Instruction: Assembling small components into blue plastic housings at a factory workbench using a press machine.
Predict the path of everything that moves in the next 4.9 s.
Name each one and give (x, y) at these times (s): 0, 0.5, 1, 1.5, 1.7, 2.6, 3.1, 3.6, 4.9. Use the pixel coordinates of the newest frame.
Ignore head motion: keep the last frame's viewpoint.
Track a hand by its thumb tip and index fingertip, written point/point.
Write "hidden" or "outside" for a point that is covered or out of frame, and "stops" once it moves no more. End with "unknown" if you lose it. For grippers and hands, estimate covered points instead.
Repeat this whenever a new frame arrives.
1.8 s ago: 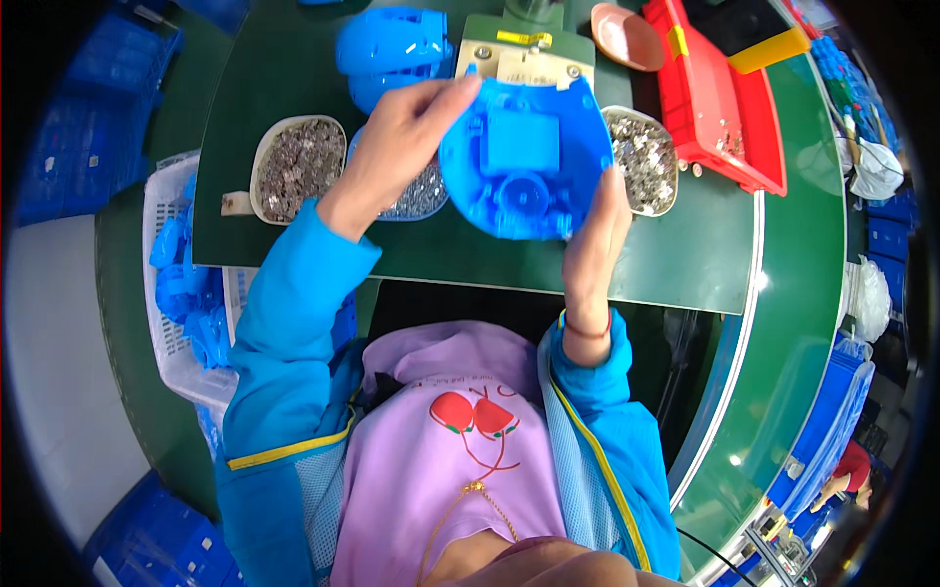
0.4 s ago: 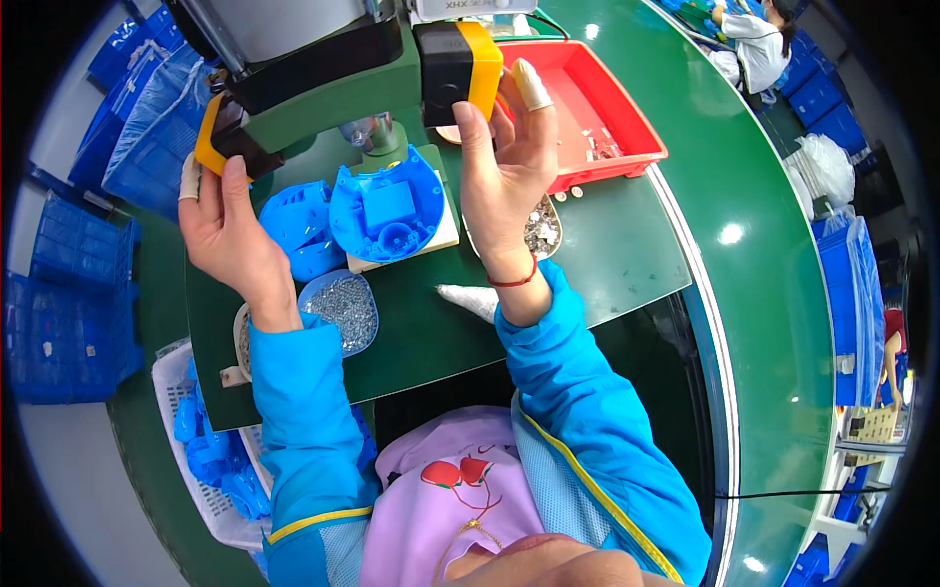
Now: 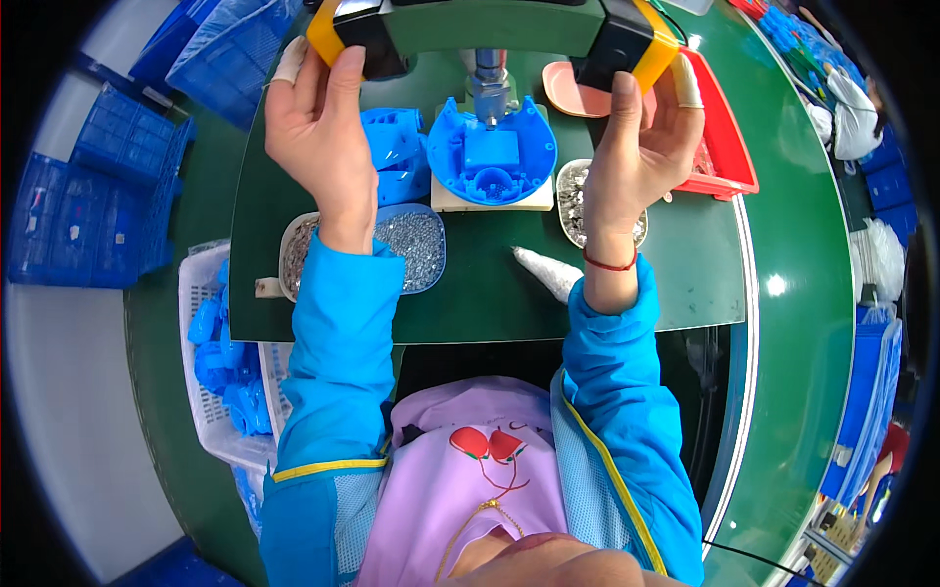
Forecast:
blue plastic housing: (492, 153) (486, 154) (541, 263) (529, 248) (530, 249) (507, 261) (512, 267) (520, 248) (533, 326)
small metal contact plate: hidden hidden hidden hidden hidden (306, 255) (368, 264) (478, 285) hidden
left hand: (354, 53)/(311, 33) (431, 133)/(441, 134) (462, 288)/(482, 246) (318, 265)/(307, 252) (317, 263)/(308, 253) (299, 256)/(296, 244) (344, 261)/(348, 248) (475, 292)/(462, 266) (492, 341)/(495, 288)
right hand: (617, 78)/(675, 59) (543, 143)/(544, 155) (589, 234)/(582, 223) (589, 247)/(571, 222) (593, 247)/(575, 219) (563, 259)/(550, 233) (566, 270)/(566, 229) (539, 284)/(596, 225) (595, 287)/(616, 266)

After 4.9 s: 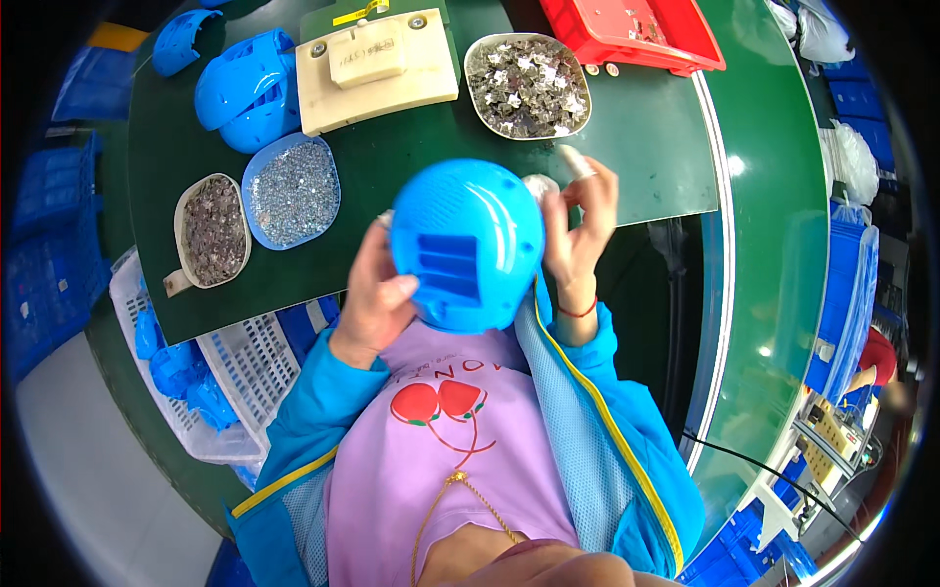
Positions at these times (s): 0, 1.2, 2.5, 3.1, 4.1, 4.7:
blue plastic housing: (466, 244) (419, 204) (383, 219) hidden (130, 103) (161, 19)
small metal spring contact: hidden (534, 162) (480, 196) hidden hidden hidden
left hand: (414, 276)/(413, 204) (389, 245)/(357, 188) (441, 261)/(349, 194) unknown
right hand: (538, 183)/(562, 155) (542, 169)/(548, 162) (487, 202)/(488, 187) (506, 203)/(500, 194) (428, 247)/(420, 200) (429, 244)/(422, 207)

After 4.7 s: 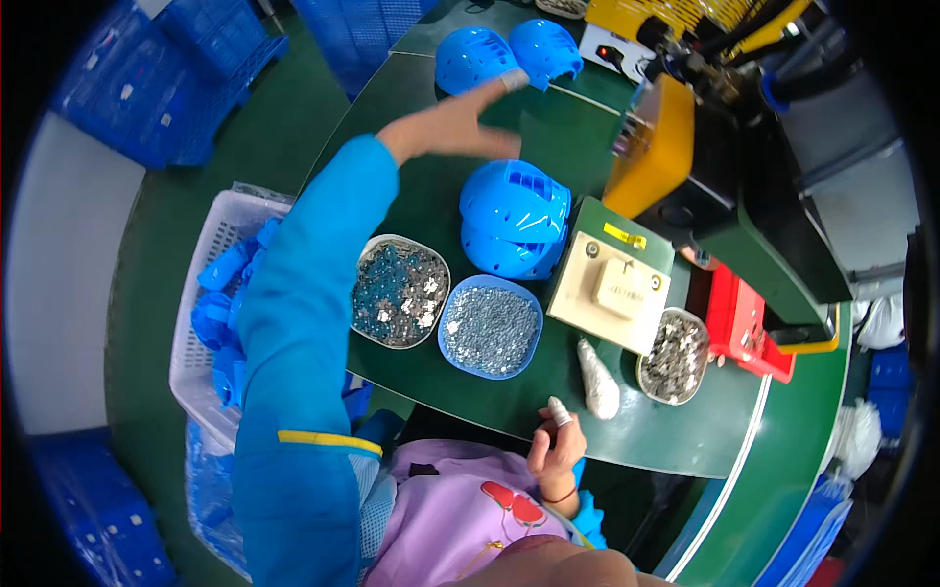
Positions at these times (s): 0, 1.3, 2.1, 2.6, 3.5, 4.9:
blue plastic housing: (515, 201) (540, 413) (539, 414) (518, 417) (521, 418) (618, 280)
left hand: (514, 157)/(522, 82) (488, 277)/(488, 265) (485, 272)/(484, 265) (514, 369)/(522, 358) (528, 380)/(533, 357) (605, 210)/(594, 226)
right hand: (543, 425)/(555, 398) (578, 420)/(580, 387) (579, 417)/(581, 385) (564, 413)/(565, 385) (559, 424)/(568, 391) (689, 261)/(655, 277)

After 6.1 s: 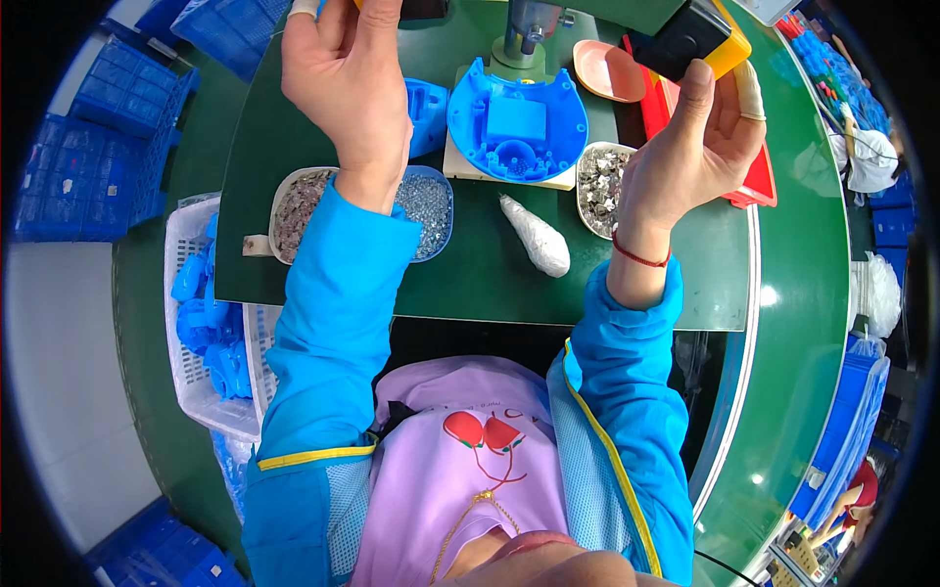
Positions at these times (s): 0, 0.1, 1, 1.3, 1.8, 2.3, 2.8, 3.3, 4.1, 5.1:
blue plastic housing: (517, 123) (517, 123) (517, 123) (517, 123) (512, 121) (535, 246) (507, 239) (502, 244) (553, 224) (506, 285)
small metal contact plate: hidden hidden hidden hidden hidden hidden hidden (303, 204) (497, 251) hidden
left hand: outside outside outside outside (444, 94)/(459, 101) (478, 291)/(517, 261) (312, 209)/(304, 202) (297, 205)/(298, 197) (497, 261)/(486, 259) (469, 299)/(464, 241)
right hand: (705, 70)/(739, 64) (704, 68)/(735, 63) (703, 71)/(735, 68) (693, 64)/(737, 62) (569, 121)/(571, 121) (575, 227)/(575, 201) (548, 234)/(558, 197) (541, 238)/(551, 201) (551, 260)/(628, 225) (609, 208)/(619, 184)

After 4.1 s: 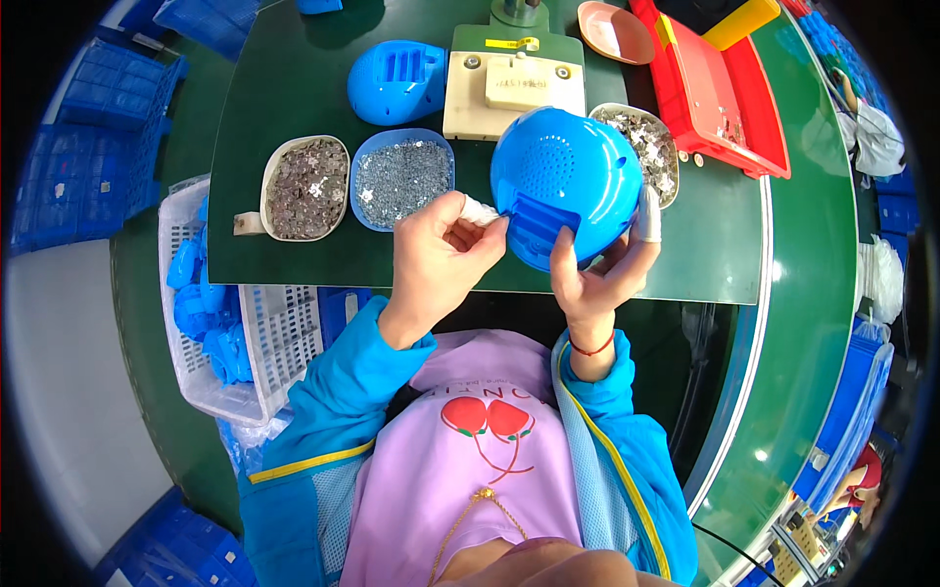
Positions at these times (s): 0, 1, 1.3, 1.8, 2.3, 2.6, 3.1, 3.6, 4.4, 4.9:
blue plastic housing: (566, 186) (517, 252) (523, 258) (514, 259) (486, 254) (483, 248) (496, 264) stops
clump of metal contacts: hidden hidden (627, 157) (618, 223) (608, 234) stops
small metal spring contact: hidden hidden hidden hidden hidden (569, 264) (648, 233) (677, 215) (714, 156) hidden
left hand: (505, 226)/(493, 224) (476, 267)/(469, 206) (487, 271)/(478, 211) (477, 271)/(468, 218) (439, 265)/(446, 221) (436, 260)/(439, 215) (462, 274)/(459, 229) (467, 272)/(460, 224) (457, 273)/(456, 222) (458, 269)/(452, 221)
right hand: (563, 226)/(646, 189) (621, 173)/(632, 148) (629, 164)/(634, 150) (626, 217)/(631, 205) (598, 277)/(611, 261) (574, 272)/(584, 267) (647, 243)/(663, 227) (672, 223)/(712, 209) (710, 163)/(741, 156) (685, 217)/(696, 211)

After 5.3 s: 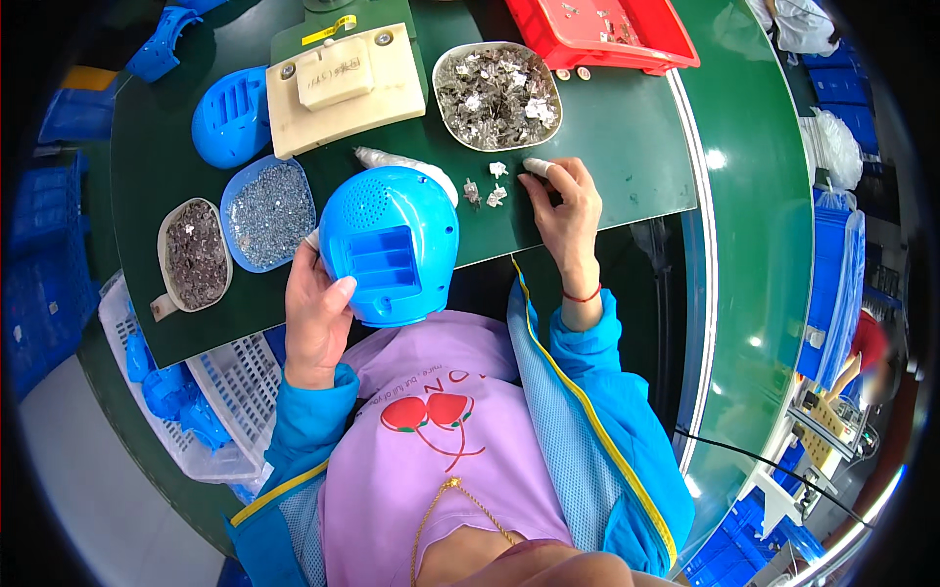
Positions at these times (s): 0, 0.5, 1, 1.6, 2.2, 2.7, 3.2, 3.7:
blue plastic housing: (157, 47) (157, 47) (157, 47) (157, 47) (157, 47) (157, 47) (152, 40) (139, 33)
blue plastic housing: (388, 245) (386, 251) (373, 238) (368, 243) (321, 260) (135, 95) (147, 50) (147, 50)
small metal spring contact: hidden (552, 156) (506, 220) (448, 224) hidden hidden hidden hidden
left hand: (350, 277)/(335, 223) (353, 281)/(335, 226) (396, 274)/(325, 215) (413, 290)/(320, 226) (338, 280)/(301, 214) (159, 77)/(164, 76) (194, 31)/(150, 34) (187, 1)/(146, 0)
right hand: (527, 179)/(536, 162) (552, 163)/(553, 150) (511, 224)/(519, 209) (456, 229)/(456, 217) (531, 341)/(554, 216) (400, 259)/(392, 227) stops

